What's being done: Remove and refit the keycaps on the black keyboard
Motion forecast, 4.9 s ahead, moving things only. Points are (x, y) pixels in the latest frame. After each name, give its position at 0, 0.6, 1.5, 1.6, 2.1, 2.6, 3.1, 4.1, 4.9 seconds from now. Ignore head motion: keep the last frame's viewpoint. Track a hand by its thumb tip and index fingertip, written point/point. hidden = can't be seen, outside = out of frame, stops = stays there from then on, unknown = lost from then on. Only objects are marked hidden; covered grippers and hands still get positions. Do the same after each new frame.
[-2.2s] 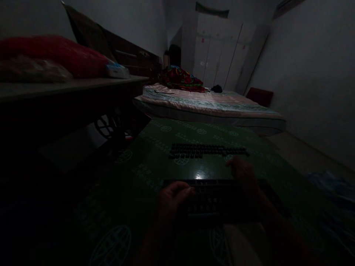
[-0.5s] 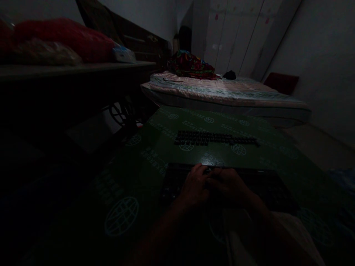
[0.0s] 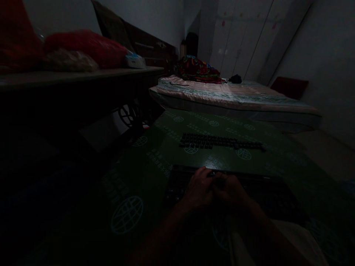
black keycap: hidden hidden hidden hidden (210, 179) (209, 177) (207, 180) (214, 147) (214, 147)
small metal pry tool: (213, 177) (215, 178) (216, 178) (216, 178) (221, 176) (213, 181) hidden hidden hidden
left hand: (213, 192)/(218, 183) (212, 191)/(216, 186) (211, 186)/(216, 182) (211, 185)/(215, 182) (212, 182)/(210, 178) (208, 180)/(205, 179) (207, 182)/(202, 179) (204, 177)/(203, 179) (205, 178)/(203, 180)
right hand: (214, 186)/(211, 186) (216, 185)/(218, 186) (215, 180)/(221, 184) (215, 181)/(220, 185) (222, 174)/(220, 177) (212, 178)/(208, 177) (206, 184)/(202, 181) (215, 149)/(214, 148) (214, 149)/(213, 146)

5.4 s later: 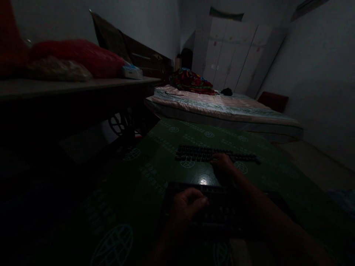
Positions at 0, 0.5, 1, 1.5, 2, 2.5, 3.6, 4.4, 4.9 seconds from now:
small metal pry tool: hidden hidden (237, 158) (234, 194) (224, 196) (220, 193) (219, 193) (220, 193) (223, 191)
left hand: (206, 199)/(204, 202) (206, 198)/(204, 201) (206, 198)/(204, 199) (213, 209)/(213, 203) (221, 213)/(227, 202) (220, 213)/(226, 195) (216, 207)/(220, 201) (214, 206)/(216, 201) (214, 202)/(218, 198)
right hand: (212, 162)/(211, 160) (212, 162)/(211, 158) (244, 154)/(233, 163) (237, 198)/(233, 195) (227, 201)/(222, 203) (223, 200)/(217, 203) (219, 200)/(218, 198) (219, 200)/(219, 200) (221, 195)/(225, 197)

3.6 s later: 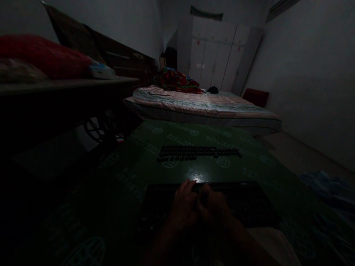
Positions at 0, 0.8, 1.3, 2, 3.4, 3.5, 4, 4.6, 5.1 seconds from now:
black keycap: hidden hidden hidden (199, 196) (193, 194) (193, 187) (199, 160) stops
left hand: (197, 207)/(201, 200) (196, 205)/(198, 201) (194, 202)/(199, 197) (199, 201)/(201, 199) (192, 197)/(188, 195) (190, 192)/(187, 192) (187, 190)/(187, 193) (189, 193)/(190, 196) (190, 192)/(190, 195)
right hand: (198, 199)/(198, 198) (199, 199)/(199, 199) (200, 194)/(203, 196) (204, 193)/(207, 201) (194, 201)/(189, 197) (196, 189)/(192, 186) (200, 162)/(198, 160) (199, 161)/(197, 158) (199, 161)/(197, 157)

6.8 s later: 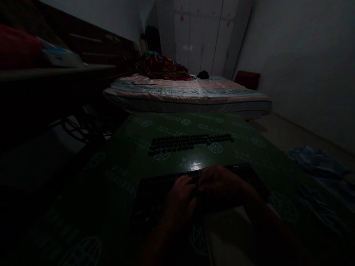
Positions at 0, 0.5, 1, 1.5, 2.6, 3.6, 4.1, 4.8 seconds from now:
black keycap: hidden hidden hidden hidden hidden (190, 182) (197, 151) (195, 147)
small metal pry tool: (199, 182) (195, 181) (193, 179) (196, 180) (200, 179) (191, 200) hidden hidden
left hand: (195, 196)/(199, 189) (195, 196)/(202, 188) (193, 194)/(198, 187) (197, 190)/(201, 190) (195, 189)/(200, 187) (191, 185)/(187, 186) (190, 181)/(188, 182) (194, 186)/(192, 187)
right hand: (199, 191)/(198, 192) (195, 189)/(195, 193) (191, 188)/(194, 191) (197, 184)/(197, 189) (201, 181)/(203, 188) (192, 190)/(189, 195) (199, 154)/(196, 153) (196, 149)/(193, 147)

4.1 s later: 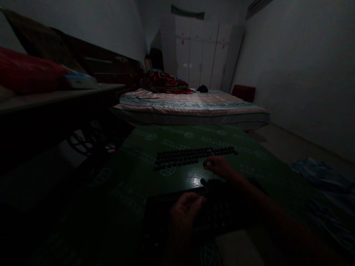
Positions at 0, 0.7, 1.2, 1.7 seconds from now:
left hand: (202, 198)/(199, 199) (205, 203)/(203, 205) stops
right hand: (206, 169)/(203, 167) (202, 162)/(199, 160) stops

